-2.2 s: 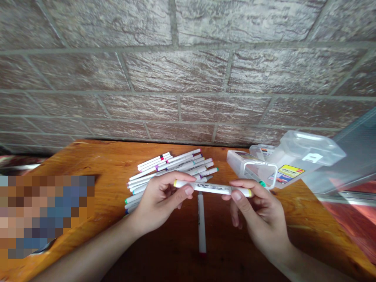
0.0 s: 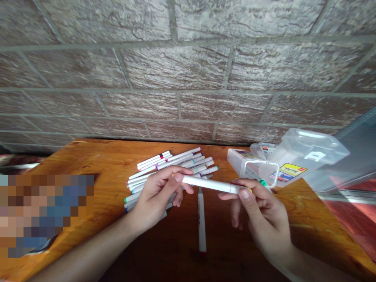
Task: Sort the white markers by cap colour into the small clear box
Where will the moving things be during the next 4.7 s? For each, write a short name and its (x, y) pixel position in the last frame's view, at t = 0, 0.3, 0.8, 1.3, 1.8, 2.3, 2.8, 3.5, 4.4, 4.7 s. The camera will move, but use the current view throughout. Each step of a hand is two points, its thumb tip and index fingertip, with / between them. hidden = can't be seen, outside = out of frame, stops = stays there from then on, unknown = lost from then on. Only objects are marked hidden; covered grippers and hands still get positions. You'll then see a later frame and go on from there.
left hand: (184, 174)/(192, 174) (194, 185)/(192, 181) (189, 182)/(195, 182) (197, 190)/(195, 189) (193, 185)/(195, 181) (186, 178)/(194, 172) (182, 175)/(194, 171) (180, 173)/(194, 171) (190, 180)/(193, 180) (197, 191)/(191, 187)
right hand: (241, 187)/(232, 183) (232, 193)/(231, 187) (235, 190)/(226, 189) (229, 192)/(228, 187) (232, 189)/(231, 184) (240, 185)/(233, 179) (244, 182)/(235, 177) (251, 182)/(236, 175) (239, 186)/(231, 185) (227, 193)/(228, 189)

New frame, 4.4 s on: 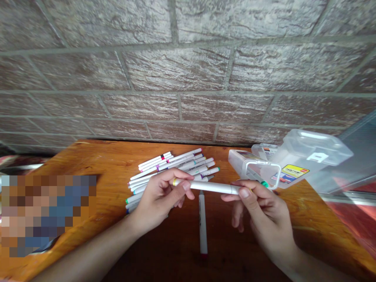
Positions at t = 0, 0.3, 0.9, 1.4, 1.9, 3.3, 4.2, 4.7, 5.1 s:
left hand: (191, 181)/(194, 181) (199, 193)/(192, 189) (195, 189)/(195, 184) (186, 179)/(195, 177) (182, 175)/(196, 174) (196, 189)/(198, 182) (196, 190)/(196, 186) (189, 181)/(197, 178) (185, 177)/(195, 173)
right hand: (240, 187)/(232, 186) (228, 195)/(229, 190) (230, 193)/(229, 189) (241, 186)/(232, 181) (247, 185)/(234, 181) (236, 189)/(230, 184) (232, 191)/(229, 188) (239, 188)/(231, 184) (245, 185)/(236, 180)

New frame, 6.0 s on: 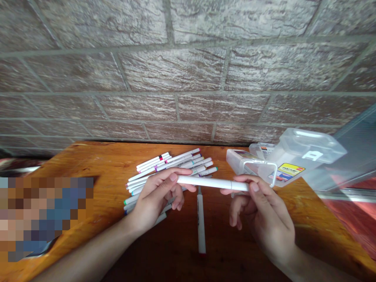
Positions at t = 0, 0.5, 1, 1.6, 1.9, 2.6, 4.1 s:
white marker with yellow caps: (212, 183) (212, 185) (212, 188) (211, 190) (211, 188) (210, 188) (211, 192)
left hand: (179, 174)/(192, 173) (183, 177)/(192, 175) (192, 185)/(191, 184) (194, 188)/(191, 187) (190, 182)/(192, 184) (183, 174)/(191, 179) (194, 193)/(194, 188)
right hand: (250, 183)/(236, 179) (245, 185)/(231, 181) (232, 189)/(229, 184) (231, 190)/(227, 188) (236, 186)/(227, 184) (244, 183)/(231, 182) (226, 194)/(227, 191)

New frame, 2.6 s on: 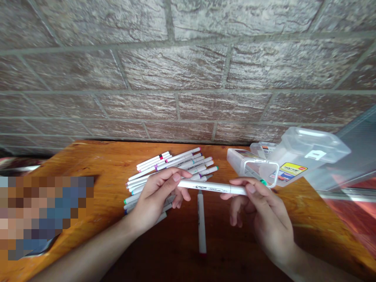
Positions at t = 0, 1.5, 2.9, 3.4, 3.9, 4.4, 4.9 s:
left hand: (184, 174)/(192, 178) (195, 193)/(195, 187) (188, 182)/(195, 180) (185, 178)/(193, 179) (184, 176)/(192, 180) (179, 174)/(191, 176) (180, 174)/(191, 177)
right hand: (246, 183)/(232, 182) (227, 194)/(228, 190) (238, 186)/(230, 185) (244, 185)/(232, 183) (242, 186)/(230, 184) (246, 185)/(232, 183) (246, 185)/(231, 184)

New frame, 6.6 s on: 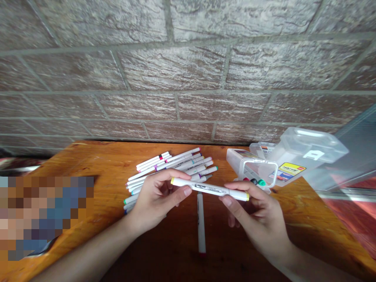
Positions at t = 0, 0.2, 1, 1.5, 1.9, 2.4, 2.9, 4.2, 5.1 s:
white marker with yellow caps: (209, 189) (209, 189) (202, 195) (197, 195) (199, 195) (202, 201) (197, 208) (208, 222) (201, 199)
left hand: (193, 189)/(191, 181) (192, 189)/(191, 182) (193, 188)/(191, 183) (194, 192)/(191, 186) (197, 197)/(198, 188) (200, 207)/(206, 196) (197, 211)/(206, 199) (212, 237)/(218, 223) (189, 194)/(186, 180)
right hand: (223, 197)/(225, 189) (222, 197)/(224, 189) (209, 210)/(207, 206) (210, 210)/(211, 222) (210, 212)/(206, 214) (206, 213)/(207, 213) (210, 208)/(205, 188) (203, 212)/(200, 219) (219, 213)/(214, 211)

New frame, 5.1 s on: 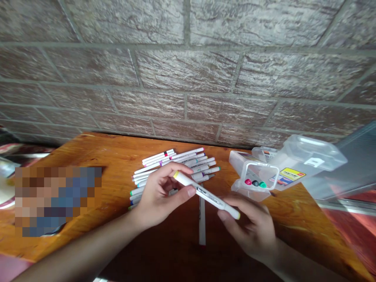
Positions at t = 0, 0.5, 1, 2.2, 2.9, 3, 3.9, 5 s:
white marker with yellow caps: (206, 195) (223, 207) (219, 205) (200, 196) (205, 203) (207, 204) (203, 197) (203, 193)
left hand: (195, 189)/(193, 176) (205, 209)/(210, 200) (202, 205)/(211, 200) (199, 196)/(204, 188) (200, 197)/(207, 191) (200, 198)/(208, 193) (205, 205)/(200, 192) (192, 185)/(191, 180)
right hand: (221, 209)/(218, 206) (230, 210)/(232, 208) (224, 214)/(225, 203) (217, 211)/(210, 200) (216, 211)/(208, 204) (217, 211)/(208, 204) (215, 203)/(213, 197) (215, 210)/(213, 206)

